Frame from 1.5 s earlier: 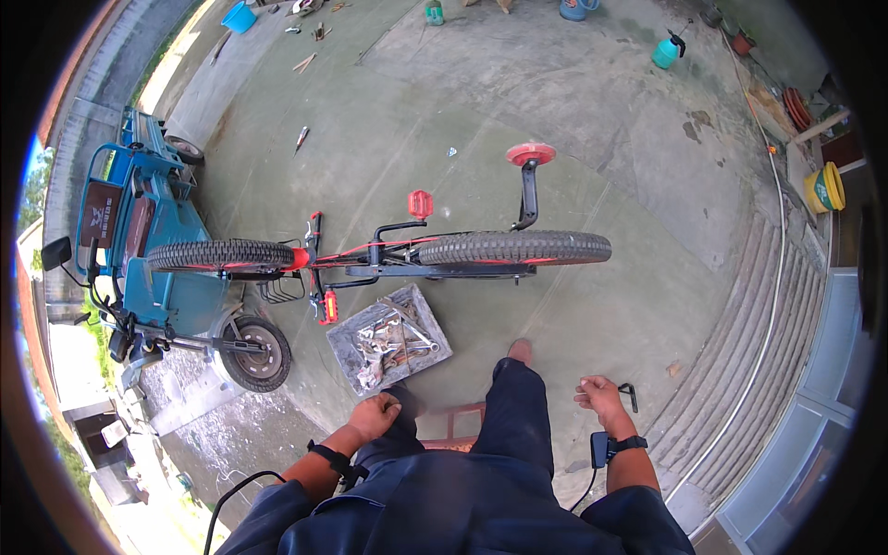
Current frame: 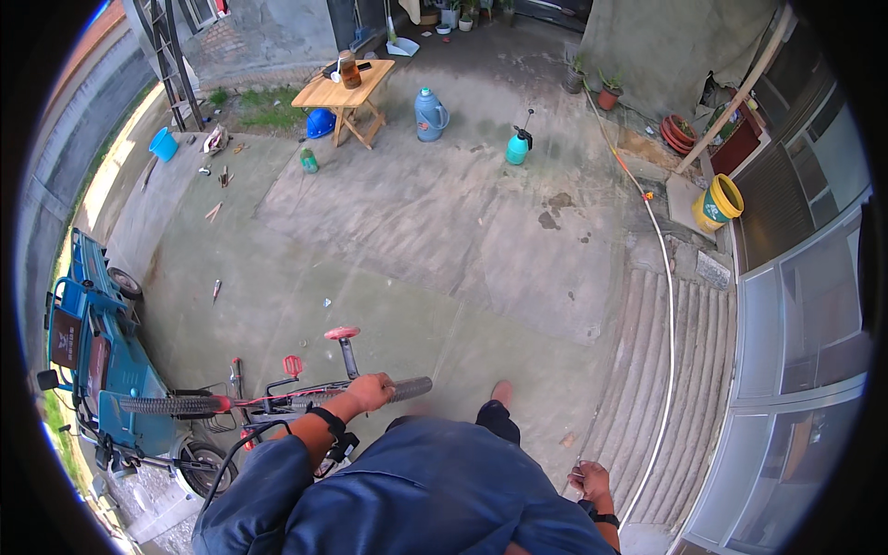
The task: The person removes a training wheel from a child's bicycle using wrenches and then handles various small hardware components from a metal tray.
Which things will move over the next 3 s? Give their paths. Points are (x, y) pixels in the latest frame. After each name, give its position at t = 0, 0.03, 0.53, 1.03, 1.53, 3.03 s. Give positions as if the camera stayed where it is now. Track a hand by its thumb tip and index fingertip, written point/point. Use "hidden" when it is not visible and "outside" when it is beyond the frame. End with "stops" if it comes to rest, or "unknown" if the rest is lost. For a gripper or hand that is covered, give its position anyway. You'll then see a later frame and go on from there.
left hand: (392, 392)/(387, 389) (395, 391)/(390, 388) (426, 364)/(419, 365) (418, 267)/(415, 272) (396, 226)/(393, 234) (347, 151)/(349, 160)
right hand: (582, 463)/(580, 463) (588, 459)/(584, 459) (616, 386)/(614, 387) (609, 291)/(607, 295) (564, 192)/(564, 197) (351, 78)/(354, 66)

